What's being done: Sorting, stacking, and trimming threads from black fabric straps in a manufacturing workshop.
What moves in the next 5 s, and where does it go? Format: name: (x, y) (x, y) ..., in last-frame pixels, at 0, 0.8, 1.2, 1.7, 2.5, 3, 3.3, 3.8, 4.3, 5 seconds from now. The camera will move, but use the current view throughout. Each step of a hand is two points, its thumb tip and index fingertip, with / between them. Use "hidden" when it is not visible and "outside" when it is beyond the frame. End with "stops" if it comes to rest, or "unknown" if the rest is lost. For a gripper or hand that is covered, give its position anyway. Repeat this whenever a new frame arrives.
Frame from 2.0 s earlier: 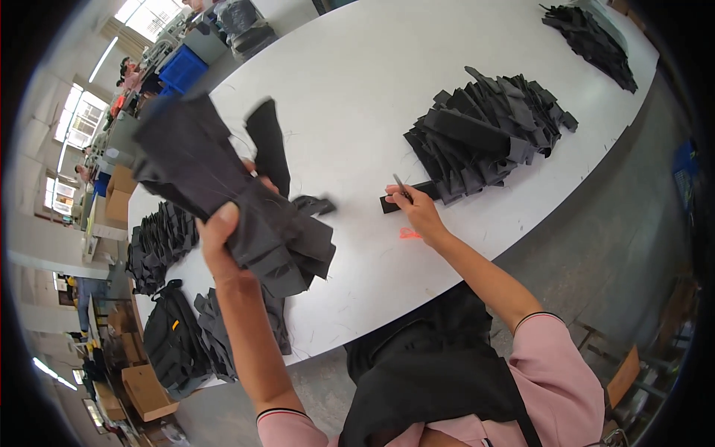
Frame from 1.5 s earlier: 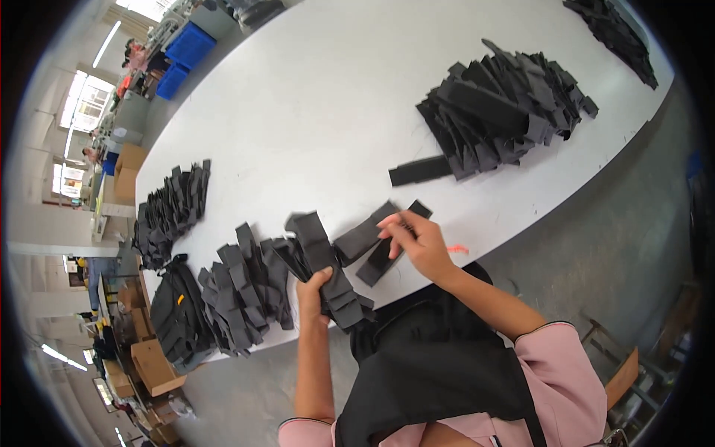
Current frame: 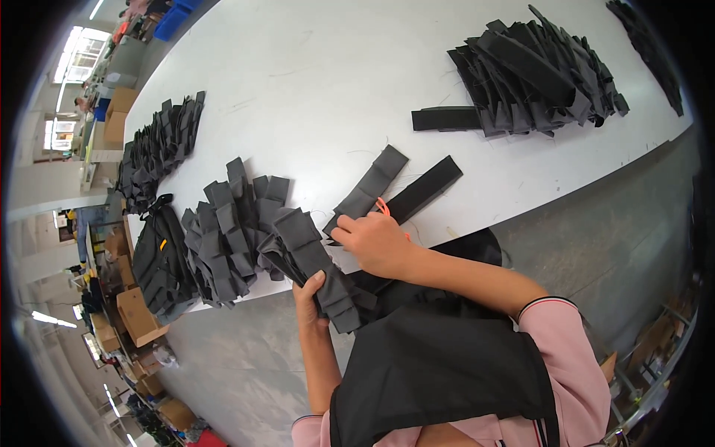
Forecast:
bundle of black fabric straps: (313, 266) (371, 191) (358, 219) (366, 220) (344, 228) (336, 234) (310, 239) (317, 232) (320, 233) (363, 230)
thread snips with orange cord: (344, 238) (406, 203) (396, 202) (399, 207) (392, 203) (386, 207) (456, 215) (413, 212) (421, 207) (399, 234)
dark looped fabric strap: (368, 190) (388, 198) (397, 203) (389, 233) hidden hidden hidden hidden hidden hidden
flat black fabric strap: (418, 194) (418, 194) (418, 194) (418, 194) (423, 202) (422, 199) (421, 208) (398, 208) (380, 192) (378, 238)
left hand: (319, 273)/(321, 256) (374, 208)/(348, 171) (365, 228)/(367, 210) (384, 238)/(372, 213) (353, 237)/(344, 220) (343, 241)/(335, 223) (313, 243)/(307, 226) (317, 237)/(317, 224) (322, 243)/(323, 228) (362, 242)/(364, 222)
right hand: (353, 243)/(344, 239) (399, 206)/(390, 203) (385, 209)/(376, 210) (389, 215)/(381, 208) (406, 210)/(396, 204) (399, 215)/(392, 209) (446, 225)/(454, 202) (407, 226)/(420, 204) (417, 211)/(406, 197) (382, 238)/(379, 228)

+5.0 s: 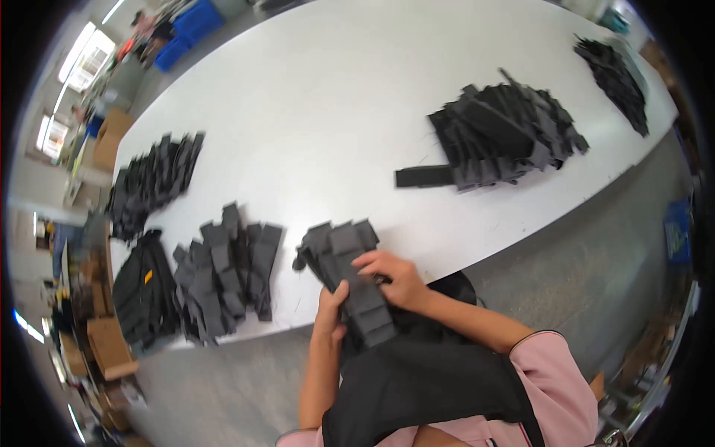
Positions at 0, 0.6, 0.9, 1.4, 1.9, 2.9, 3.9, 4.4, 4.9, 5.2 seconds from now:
bundle of black fabric straps: (347, 276) (383, 176) (429, 167) (418, 162) hidden hidden hidden hidden hidden hidden
thread snips with orange cord: (380, 278) (452, 248) (471, 260) (581, 116) (561, 123) (512, 141) (508, 148) (510, 169) (510, 181) (479, 227)
large pile of black straps: (505, 132) (505, 132) (505, 132) (491, 130) (478, 134) stops
dark looped fabric strap: hidden hidden hidden hidden hidden hidden hidden hidden (513, 136) (442, 186)
dark looped fabric strap: hidden hidden hidden hidden hidden hidden (501, 208) (477, 224) stops
left hand: (347, 286)/(347, 271) (370, 210)/(374, 162) (402, 165)/(427, 131) (423, 145)/(391, 145) (459, 166)/(413, 138) unknown
right hand: (365, 282)/(363, 274) (446, 247)/(440, 242) (465, 258)/(460, 252) (578, 115)/(578, 114) (536, 122)/(531, 115) (505, 156)/(516, 138) (504, 153)/(510, 149) (505, 168)/(500, 167) (504, 183)/(508, 181) (460, 239)/(461, 232)

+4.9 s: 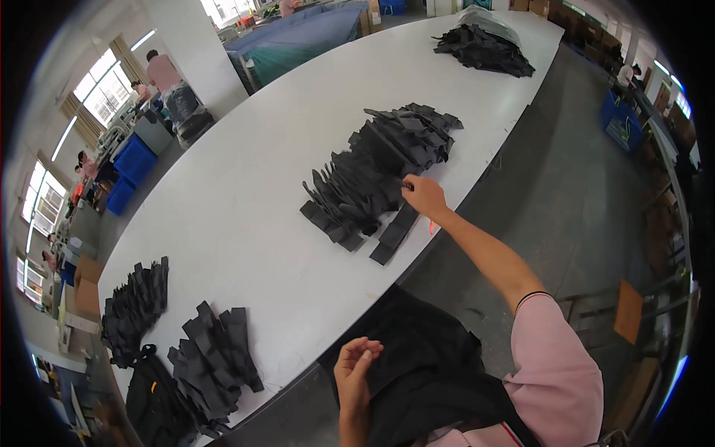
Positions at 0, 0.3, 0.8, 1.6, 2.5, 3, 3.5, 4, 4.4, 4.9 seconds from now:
thread snips with orange cord: (408, 186) (379, 226) (369, 331) (352, 338) (355, 320) (355, 329) (345, 341) (349, 338) (351, 351) (351, 352)
dark looped fabric strap: (391, 151) (333, 211) (329, 348) (343, 346) (338, 327) (340, 345) (343, 350) (346, 352) (344, 357) (347, 358)
left hand: (368, 352)/(366, 339) (330, 306)/(334, 288) (316, 354)/(337, 341) (334, 353)/(345, 337) (336, 343)/(323, 329) (322, 340)/(336, 337) (320, 340)/(338, 340) (323, 341)/(341, 341) (324, 344)/(344, 346) (328, 345)/(347, 348)
right hand: (403, 190)/(408, 187) (367, 242)/(369, 238) (357, 338)/(353, 335) (346, 344)/(341, 333) (358, 321)/(348, 311) (347, 340)/(342, 326) (358, 342)/(341, 333) (356, 341)/(342, 334) (364, 345)/(348, 343) (360, 348)/(351, 346)

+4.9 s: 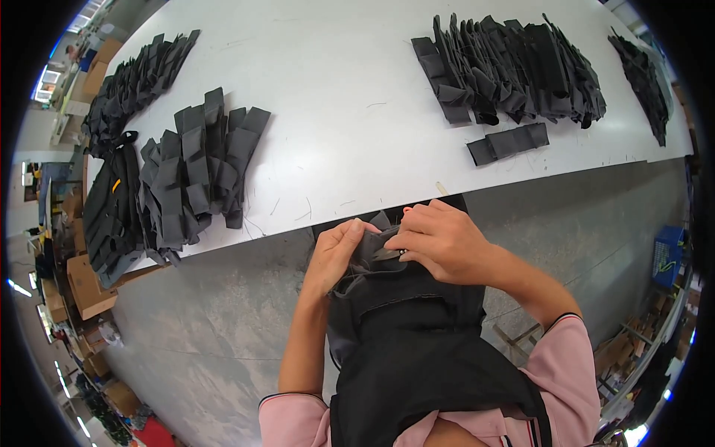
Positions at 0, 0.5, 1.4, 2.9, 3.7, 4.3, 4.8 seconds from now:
thread snips with orange cord: (391, 254) (408, 271) (397, 242) (388, 230) (378, 262) (381, 265) (370, 270)
dark looped fabric strap: (371, 249) (383, 220) (365, 209) (338, 203) (330, 211) (334, 216) (339, 219)
left hand: (358, 219)/(377, 235) (374, 227)/(370, 200) (378, 242)/(359, 218) (330, 216)/(364, 209) (317, 214)/(337, 190) (313, 214)/(337, 191) (320, 219)/(342, 194)
right hand: (405, 254)/(398, 246) (409, 257)/(401, 246) (405, 255)/(401, 236) (380, 240)/(378, 223) (384, 268)/(382, 251) (392, 270)/(387, 256) (382, 275)/(375, 263)

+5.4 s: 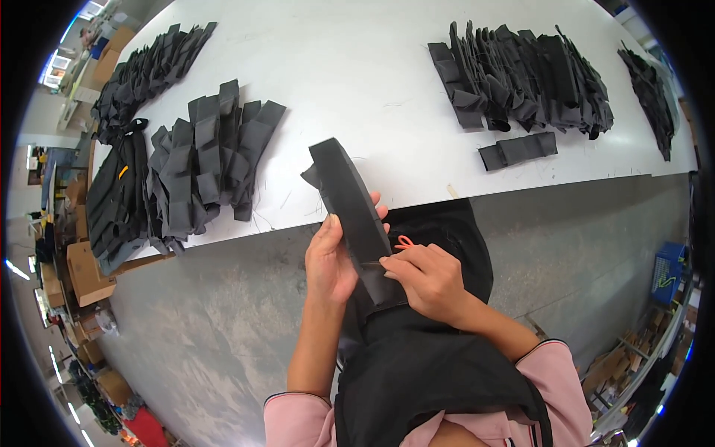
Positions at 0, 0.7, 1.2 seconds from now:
thread snips with orange cord: (379, 265) (390, 246) (411, 238)
dark looped fabric strap: (353, 217) (362, 210) (367, 213)
left hand: (332, 212)/(359, 194) (349, 217)/(373, 199) (346, 217)/(369, 202)
right hand: (395, 272)/(389, 260) (396, 252)/(396, 239) (412, 244)/(416, 228)

